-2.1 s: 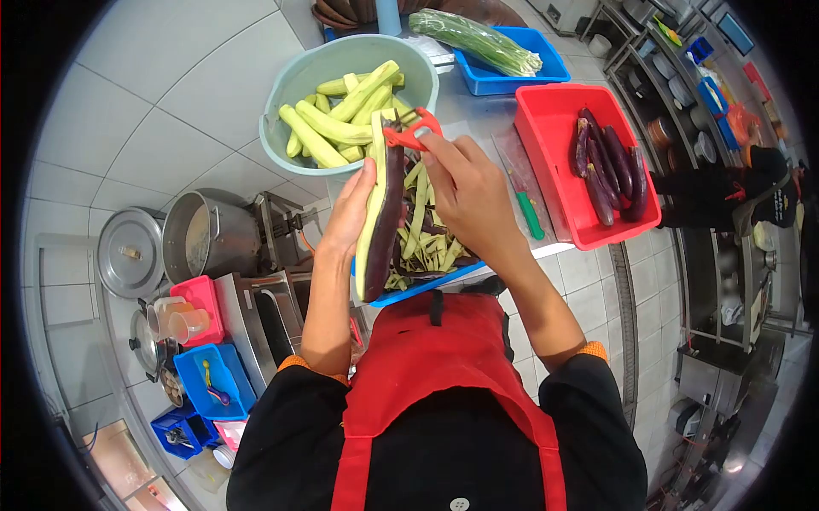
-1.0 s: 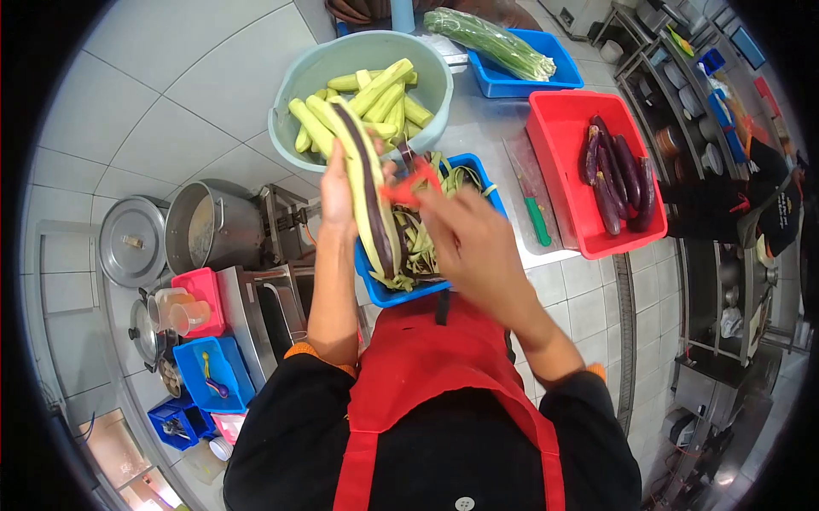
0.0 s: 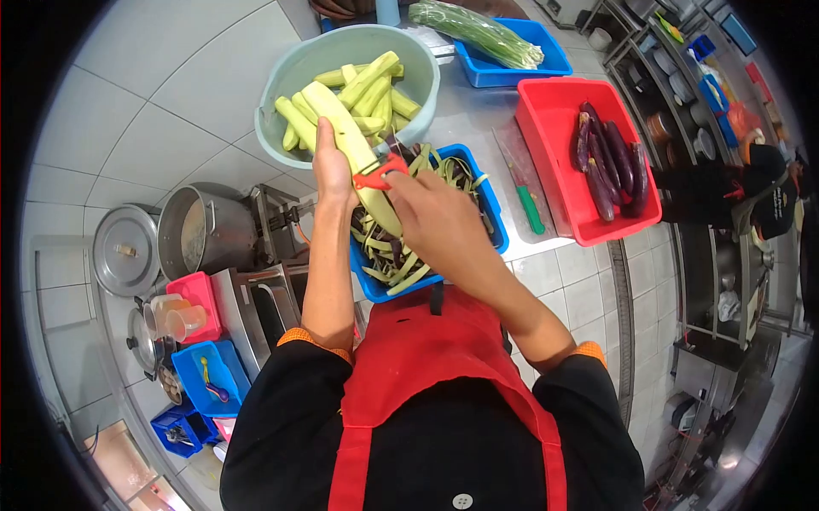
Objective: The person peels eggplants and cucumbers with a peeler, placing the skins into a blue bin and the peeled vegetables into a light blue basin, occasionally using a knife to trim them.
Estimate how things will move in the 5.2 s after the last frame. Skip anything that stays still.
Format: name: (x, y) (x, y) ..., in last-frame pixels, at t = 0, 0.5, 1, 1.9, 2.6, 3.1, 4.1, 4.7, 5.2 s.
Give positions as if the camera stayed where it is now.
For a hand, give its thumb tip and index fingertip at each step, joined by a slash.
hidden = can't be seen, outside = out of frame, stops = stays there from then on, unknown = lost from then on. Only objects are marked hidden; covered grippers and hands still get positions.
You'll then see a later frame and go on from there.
red vegetable peeler: (381, 175) (443, 235) (397, 124) (386, 140) (410, 262) (394, 203) (374, 193) (395, 102) (388, 112)
long slender eggplant: (352, 156) (350, 169) (381, 203) (381, 202) (327, 182) (358, 153) (348, 163) (366, 167) (366, 184)
left hand: (315, 117)/(351, 114) (305, 118)/(343, 118) (351, 137)/(396, 150) (342, 130)/(390, 130) (266, 152)/(301, 138) (323, 150)/(371, 138) (322, 145)/(353, 131) (336, 160)/(375, 144) (341, 167)/(362, 146)
right hand: (406, 203)/(399, 186) (460, 239)/(457, 242) (416, 152)/(414, 128) (410, 164)/(409, 148) (425, 275)/(422, 263) (396, 230)/(405, 201) (397, 218)/(393, 199) (414, 135)/(416, 117) (403, 136)/(404, 121)

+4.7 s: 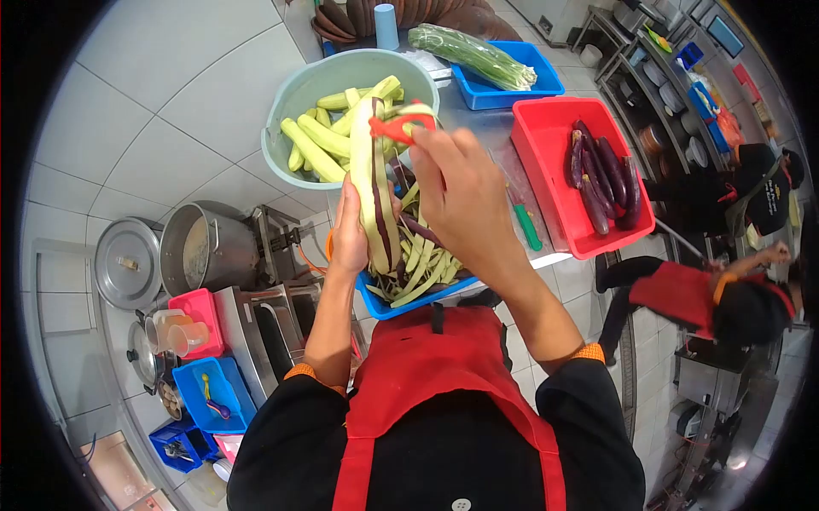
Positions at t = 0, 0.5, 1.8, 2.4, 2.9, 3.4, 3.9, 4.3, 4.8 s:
red vegetable peeler: (403, 125) (396, 135) (447, 242) (414, 118) (386, 235) (394, 187) (433, 261) (423, 130) (394, 179)
long slender eggplant: (372, 187) (373, 203) (352, 196) (390, 201) (350, 191) (368, 184) (355, 188) (389, 212) (380, 213)
left hand: (344, 179)/(380, 165) (350, 186)/(369, 167) (321, 173)/(358, 171) (361, 190)/(378, 159) (318, 175)/(357, 165) (332, 162)/(372, 149) (318, 163)/(358, 150) (365, 182)/(394, 166) (357, 183)/(378, 164)
right hand: (420, 155)/(422, 139) (410, 157)/(410, 143) (469, 237)/(454, 242) (436, 144)/(431, 122) (409, 265)/(400, 239) (418, 225)/(411, 202) (454, 267)/(445, 253) (442, 160)/(439, 139) (416, 198)/(413, 174)

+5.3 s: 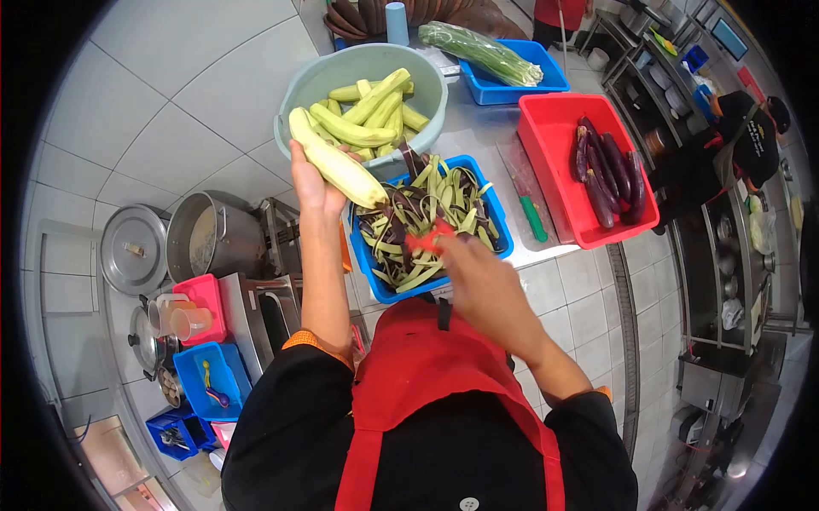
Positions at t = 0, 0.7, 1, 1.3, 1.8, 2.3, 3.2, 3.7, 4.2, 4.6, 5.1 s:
red vegetable peeler: (430, 238) (438, 190) (488, 180) (477, 211) (461, 228) (461, 228) (461, 228) (461, 228) (444, 234) (522, 215) (630, 288)
long slender eggplant: (337, 162) (399, 260) (380, 260) (384, 264) (407, 253) (408, 236) (414, 227) (340, 92) (357, 113) stops
green-handled knife: (525, 199) (525, 199) (524, 200) (524, 200) (524, 200) (492, 243) (456, 259) (530, 207) (513, 220) stops
left hand: (297, 136)/(329, 126) (372, 218)/(428, 197) (370, 243)/(407, 221) (386, 254)/(410, 228) (425, 251)/(415, 238) (433, 233)/(422, 216) (437, 230)/(425, 198) (382, 96)/(378, 75) (404, 77)/(403, 55) (570, 97)/(567, 99) (587, 160)/(575, 151)
right hand: (450, 262)/(443, 245) (443, 222)/(448, 156) (497, 184)/(491, 152) (476, 191)/(467, 190) (525, 218)/(532, 199) (501, 268)/(506, 252) (469, 275)/(475, 265) (532, 224)/(542, 212) (465, 239)/(456, 225) (514, 240)/(509, 220) (611, 309)/(609, 290)

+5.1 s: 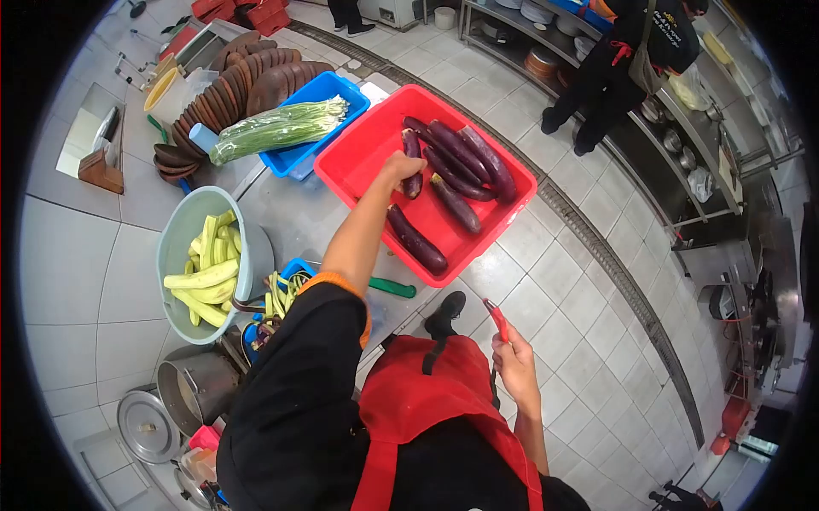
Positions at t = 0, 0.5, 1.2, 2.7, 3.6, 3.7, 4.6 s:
red vegetable peeler: (498, 319) (289, 263) (240, 399) (198, 323) (252, 350) (249, 344) (317, 335)
shorter curved eggplant: (412, 164) (300, 277) (211, 368) (227, 358) (209, 350) (208, 351) (265, 379)
left hand: (424, 166)/(413, 160) (280, 264)/(309, 247) (193, 369)/(204, 344) (195, 342)/(213, 324) (174, 337)/(192, 320) (174, 338)/(191, 320) (254, 385)/(247, 381)
right hand: (496, 340)/(492, 315) (328, 276)/(314, 250) (268, 410)/(250, 396) (208, 338)/(201, 325) (254, 373)/(247, 359) (249, 368)/(242, 354) (383, 287)/(369, 266)

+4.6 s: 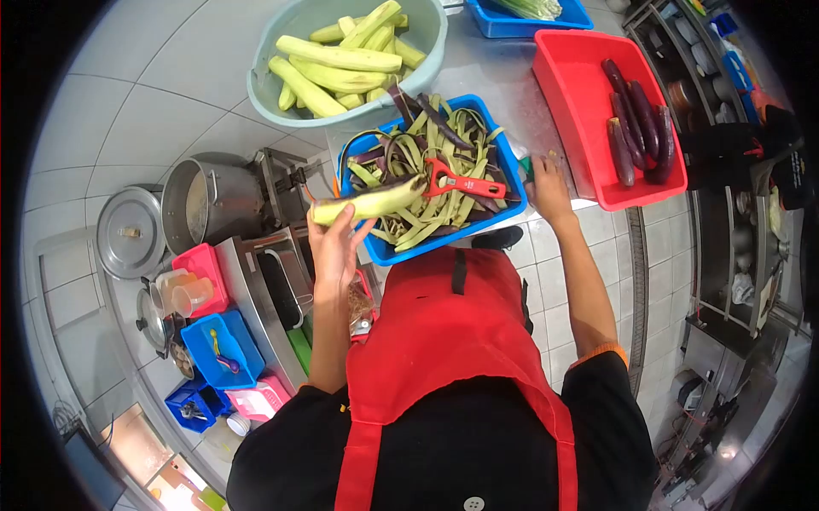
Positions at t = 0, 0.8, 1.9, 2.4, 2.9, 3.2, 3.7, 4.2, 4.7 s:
red vegetable peeler: (453, 181) (453, 181) (453, 181) (453, 181) (453, 181) (453, 181) (455, 127) (405, 112) (412, 170)
shorter curved eggplant: (369, 202) (390, 214) (407, 185) (356, 173) (359, 165) (370, 174) (386, 166) (386, 166) (340, 129)
green-handled knife: (525, 164) (453, 236) (456, 216) (451, 202) (542, 158) (541, 158) (539, 158) stops
left hand: (349, 203)/(336, 195) (401, 227)/(379, 198) (405, 191)/(398, 176) (370, 162)/(343, 145) (326, 128)/(371, 130) (332, 131)/(386, 138) (352, 118)/(404, 130) (358, 115)/(395, 109) (292, 107)/(343, 92)
right hand: (532, 178)/(534, 151) (472, 270)/(484, 270) (462, 249)/(480, 253) (467, 247)/(482, 248) (545, 175)/(554, 161) (506, 171)/(508, 149) (474, 161)/(466, 123) (432, 146)/(424, 116) (431, 206)/(420, 179)

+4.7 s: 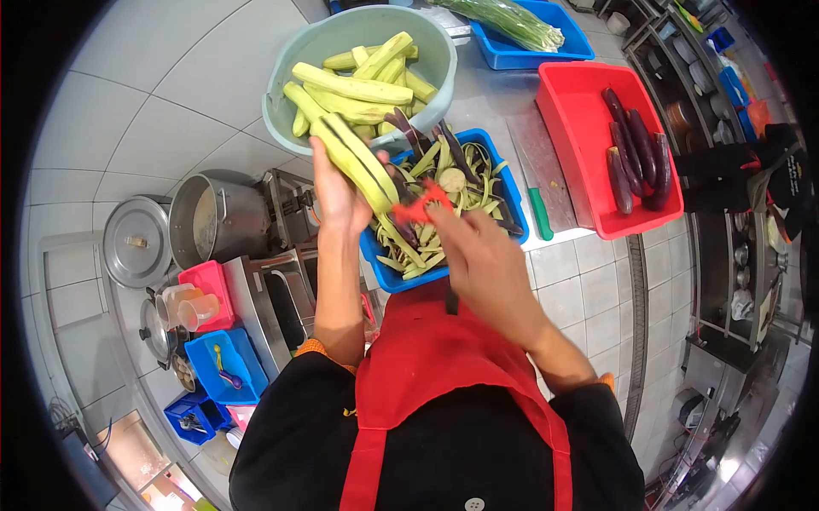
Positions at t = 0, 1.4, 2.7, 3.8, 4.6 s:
red vegetable peeler: (424, 206) (417, 196) (443, 215) (431, 245) (406, 237)
shorter curved eggplant: (356, 162) (377, 162) (374, 154) (353, 146) (358, 149)
left hand: (310, 138)/(359, 127) (336, 122)/(384, 125) (325, 118)/(375, 111) (310, 116)/(357, 107) (306, 117)/(355, 105)
right hand: (441, 241)/(432, 216) (439, 223)/(432, 197) (461, 245)/(453, 219) (454, 259)/(444, 236) (435, 249)/(424, 227)

